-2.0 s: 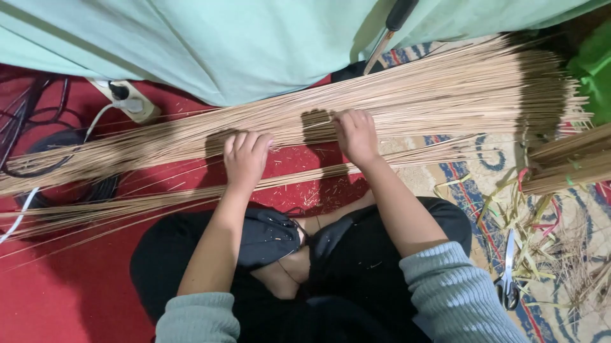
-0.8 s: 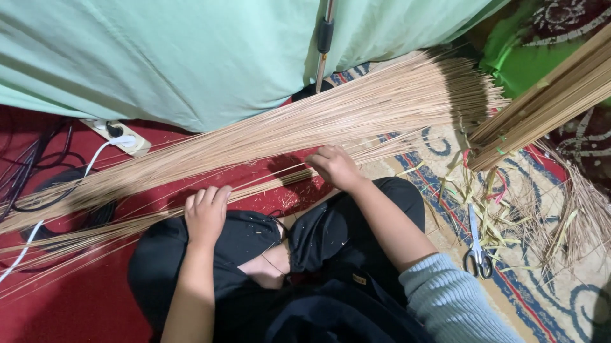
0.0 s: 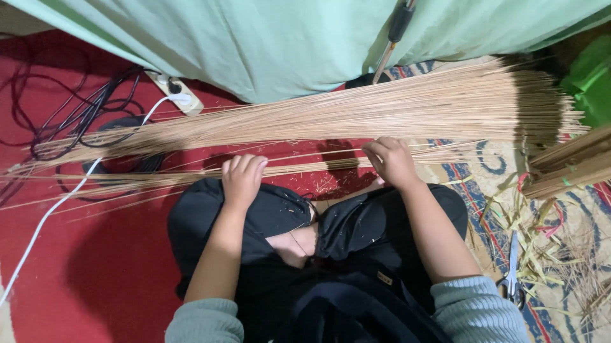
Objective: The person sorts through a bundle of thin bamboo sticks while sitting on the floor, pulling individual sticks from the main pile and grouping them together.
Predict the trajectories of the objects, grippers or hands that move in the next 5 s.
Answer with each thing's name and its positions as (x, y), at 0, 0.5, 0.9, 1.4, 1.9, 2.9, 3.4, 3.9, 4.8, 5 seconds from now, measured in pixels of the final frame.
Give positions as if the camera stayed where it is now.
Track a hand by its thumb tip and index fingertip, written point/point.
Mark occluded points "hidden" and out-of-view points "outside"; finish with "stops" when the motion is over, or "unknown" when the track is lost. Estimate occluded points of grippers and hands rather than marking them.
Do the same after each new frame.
thin bamboo stick: (313, 153) (312, 156) (309, 164) (309, 166) (312, 162) (311, 161) (307, 150) (311, 168) (312, 158) (308, 165)
left hand: (266, 163)/(265, 160) (266, 163)/(265, 159) (277, 168)/(278, 164) (280, 170)/(280, 167) (281, 170)/(281, 167) (274, 167)/(274, 166) (195, 155)/(197, 153) (288, 180)/(286, 163) (278, 167)/(273, 161) (279, 171)/(279, 167)
right hand: (365, 151)/(364, 148) (364, 156)/(363, 153) (344, 171)/(339, 166) (344, 171)/(340, 165) (353, 167)/(345, 159) (353, 165)/(347, 159) (365, 154)/(365, 152) (340, 179)/(337, 173) (352, 160)/(350, 157) (339, 169)/(336, 165)

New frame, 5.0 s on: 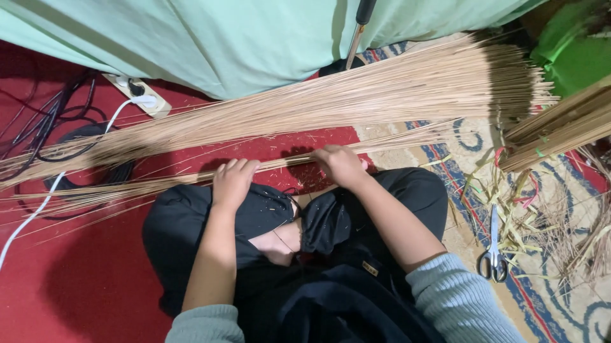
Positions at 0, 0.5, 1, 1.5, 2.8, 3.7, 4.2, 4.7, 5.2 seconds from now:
thin bamboo stick: hidden hidden hidden hidden hidden (284, 152) (295, 152) (299, 164) (284, 161)
left hand: (257, 170)/(257, 165) (243, 165)/(240, 168) (246, 174)/(244, 163) (256, 184)/(253, 173) (256, 160)/(255, 156) (283, 159)/(281, 152) (284, 153)/(283, 152) (304, 170)/(297, 162) (247, 172)/(244, 167)
right hand: (319, 161)/(315, 158) (345, 153)/(344, 150) (348, 151)/(350, 149) (337, 165)/(334, 158) (330, 146)/(328, 141) (293, 156)/(288, 152) (307, 151)/(305, 149) (304, 169)/(302, 167) (320, 158)/(319, 155)

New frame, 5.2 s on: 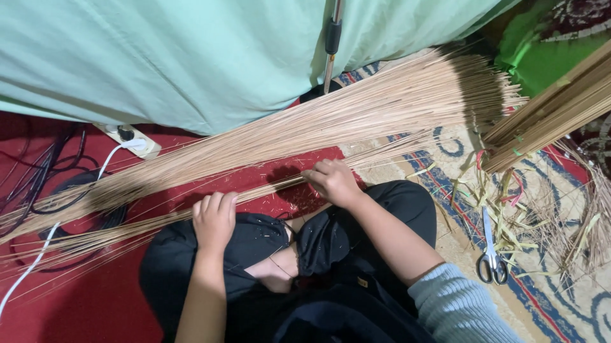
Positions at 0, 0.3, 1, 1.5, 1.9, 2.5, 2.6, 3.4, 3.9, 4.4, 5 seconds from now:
left hand: (237, 199)/(234, 195) (246, 196)/(245, 196) (237, 198)/(236, 196) (236, 201)/(232, 198) (235, 200)/(233, 197) (232, 198)/(233, 195) (231, 199)/(233, 196) (232, 200)/(232, 197) (234, 200)/(235, 197) (230, 200)/(231, 196) (223, 200)/(225, 197)
right hand: (307, 178)/(305, 176) (307, 179)/(302, 179) (318, 171)/(316, 169) (317, 172)/(315, 169) (315, 173)/(313, 170) (316, 175)/(314, 171) (316, 174)/(313, 170) (316, 176)/(310, 172) (318, 181)/(316, 177) (314, 183)/(312, 180) (322, 169)/(319, 166)

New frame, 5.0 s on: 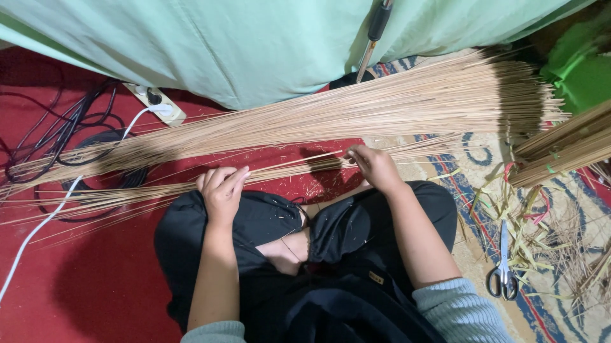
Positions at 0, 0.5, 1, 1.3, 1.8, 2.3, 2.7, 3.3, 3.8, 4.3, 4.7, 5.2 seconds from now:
right hand: (348, 156)/(346, 152) (337, 163)/(337, 159) (340, 167)/(339, 163) (339, 168)/(340, 166) (353, 157)/(350, 154) (341, 162)/(341, 160) (340, 170)/(344, 170) (345, 157)/(345, 149) (340, 160)/(337, 159) (341, 160)/(342, 158) (341, 156)/(338, 150) (337, 160)/(333, 163)

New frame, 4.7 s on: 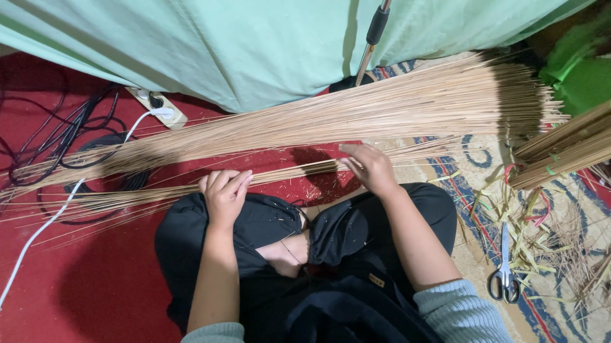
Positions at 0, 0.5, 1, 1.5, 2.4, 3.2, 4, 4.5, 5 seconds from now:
right hand: (341, 159)/(338, 153) (336, 162)/(333, 165) (333, 167)/(334, 167) (334, 167)/(336, 168) (341, 161)/(341, 156) (340, 160)/(339, 160) (335, 167)/(334, 166) (333, 174)/(339, 174) (350, 161)/(352, 157)

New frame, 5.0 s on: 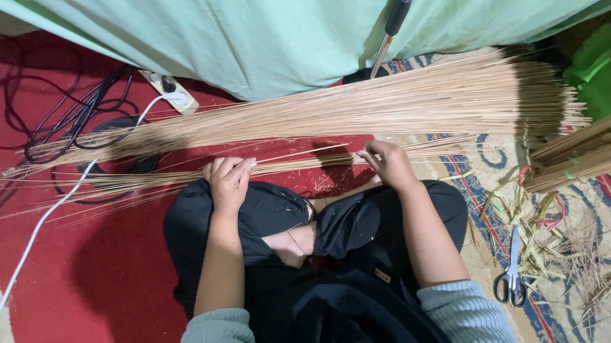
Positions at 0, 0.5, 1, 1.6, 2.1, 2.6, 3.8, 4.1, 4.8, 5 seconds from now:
thin bamboo stick: (304, 152) (303, 162) (305, 162) (307, 160) (308, 162) (309, 162) (305, 166) (315, 143) (291, 140) (292, 142)
left hand: (253, 164)/(255, 162) (261, 167)/(263, 165) (263, 168)/(264, 167) (269, 167)/(273, 162) (280, 172)/(281, 167) (281, 172)/(282, 167) (287, 174)/(288, 170) (262, 163)/(263, 160) (98, 218)/(97, 217) (71, 241)/(77, 241)
right hand: (361, 155)/(364, 151) (344, 161)/(343, 161) (347, 161)/(348, 160) (346, 164)/(344, 161) (342, 167)/(339, 163) (339, 172)/(339, 167) (335, 173)/(328, 168) (379, 143)/(375, 140) (400, 141)/(395, 140) (395, 144)/(388, 145)

